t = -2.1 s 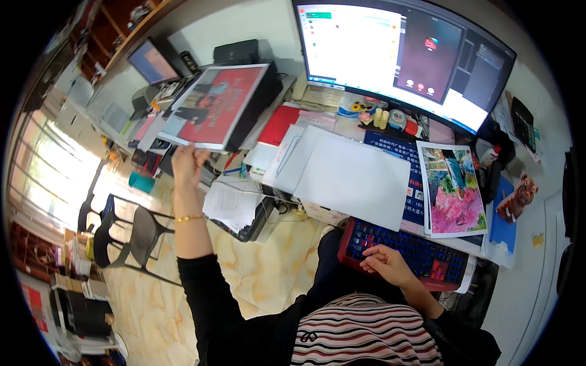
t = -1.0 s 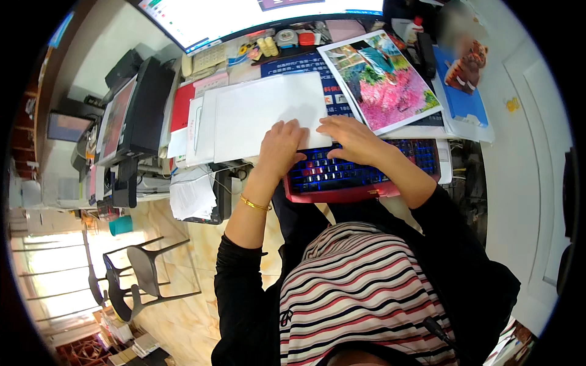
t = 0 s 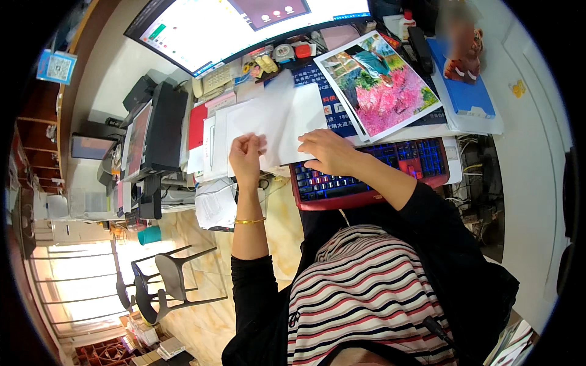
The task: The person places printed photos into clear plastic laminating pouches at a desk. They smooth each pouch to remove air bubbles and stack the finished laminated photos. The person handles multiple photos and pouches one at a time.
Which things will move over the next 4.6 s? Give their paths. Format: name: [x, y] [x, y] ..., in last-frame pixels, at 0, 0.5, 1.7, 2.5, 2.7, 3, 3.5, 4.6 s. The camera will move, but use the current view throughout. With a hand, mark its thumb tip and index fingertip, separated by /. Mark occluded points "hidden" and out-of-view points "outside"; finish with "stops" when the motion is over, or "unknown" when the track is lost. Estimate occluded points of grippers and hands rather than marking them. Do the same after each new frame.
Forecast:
clear laminating pouch: [261, 121] [174, 145] [294, 133] [286, 138] [286, 139] [288, 140] stops
left hand: [253, 136]/[253, 135] [136, 155]/[132, 149] [304, 135]/[297, 131] [320, 128]/[320, 123] [320, 128]/[320, 124] [314, 123]/[318, 124] [329, 148]/[330, 137] [331, 143]/[333, 138]
right hand: [310, 167]/[304, 152] [311, 165]/[300, 150] [341, 127]/[329, 107] [324, 148]/[319, 115] [323, 149]/[321, 115] [329, 160]/[325, 121] [334, 150]/[334, 130] [336, 144]/[338, 140]

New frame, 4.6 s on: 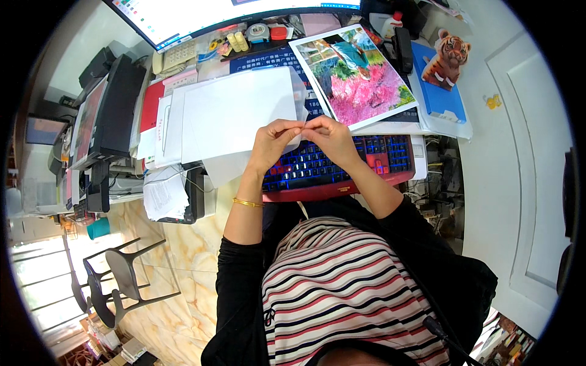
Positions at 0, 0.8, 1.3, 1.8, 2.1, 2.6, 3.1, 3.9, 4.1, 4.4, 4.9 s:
clear laminating pouch: [249, 130] [262, 117] [233, 121] [253, 122] [251, 123] [204, 120] stops
photo of man with pink blossoms: [353, 77] [353, 77] [353, 77] [353, 77] [353, 77] [353, 77] [354, 75] [365, 72] [368, 62] [371, 59] [345, 90]
left hand: [298, 131]/[302, 125] [219, 123]/[225, 112] [221, 135]/[210, 128] [289, 126]/[286, 114] [274, 125]/[281, 115] [147, 156]/[134, 158] [111, 278]/[85, 255] unknown
right hand: [305, 132]/[307, 129] [311, 129]/[313, 130] [259, 106]/[269, 100] [277, 106]/[293, 84] [296, 116]/[294, 91] [309, 109]/[300, 98] [345, 125]/[349, 98] [384, 106]/[385, 103] [398, 91]/[401, 91] [407, 87]/[411, 86] [359, 117]/[357, 109]

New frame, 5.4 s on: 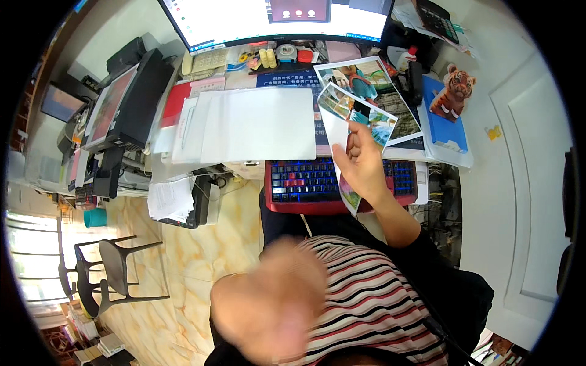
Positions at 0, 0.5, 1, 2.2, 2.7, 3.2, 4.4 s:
clear laminating pouch: [224, 127] [224, 127] [224, 127] [282, 98] [291, 124] [282, 152] [298, 163]
photo of man with pink blossoms: [353, 133] [311, 127] [292, 138] [270, 113] [265, 124] [256, 154] [266, 172]
left hand: [318, 316]/[302, 275] [281, 175]/[278, 163] [246, 178]/[254, 176] [284, 131]/[272, 104] [238, 180]/[236, 178] [240, 200]/[232, 194] [227, 208]/[234, 212]
right hand: [336, 149]/[344, 127] [320, 211]/[311, 202] [324, 166]/[314, 168] [290, 135]/[287, 121] [287, 143]/[287, 143] [309, 127]/[302, 116] [296, 130]/[296, 125]

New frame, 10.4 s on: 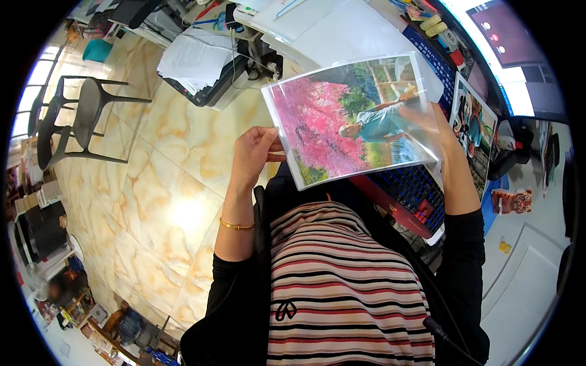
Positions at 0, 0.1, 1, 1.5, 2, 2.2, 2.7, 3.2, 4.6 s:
clear laminating pouch: [350, 120] [350, 121] [346, 111] [387, 219] [400, 103] [391, 115] [377, 105] [392, 109] [392, 109]
photo of man with pink blossoms: [348, 120] [348, 121] [344, 110] [379, 223] [400, 103] [391, 112] [377, 105] [392, 109] [392, 109]
photo stack topped by group photo: [473, 132] [473, 132] [473, 132] [473, 132] [473, 132] [473, 132] [467, 146] [463, 139] [464, 137]
left hand: [275, 128]/[278, 135] [275, 128]/[279, 136] [298, 121]/[290, 112] [406, 284]/[451, 293] [331, 71]/[376, 79] [330, 116]/[371, 120] [333, 140]/[338, 129] [347, 138]/[336, 112] [438, 159]/[457, 159]
right hand: [420, 100]/[401, 102] [420, 100]/[401, 103] [406, 107]/[402, 101] [417, 201]/[421, 181] [413, 186]/[405, 165] [405, 173]/[394, 163] [456, 188]/[477, 194] [461, 176]/[471, 176] [456, 179]/[474, 176]

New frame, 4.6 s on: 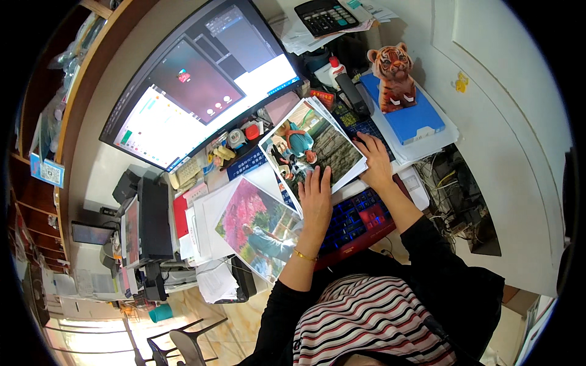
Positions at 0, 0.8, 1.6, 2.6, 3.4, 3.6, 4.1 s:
left hand: [324, 188]/[327, 168] [329, 193]/[329, 170] [328, 191]/[326, 170] [331, 191]/[329, 170] [363, 245]/[364, 228] outside outside

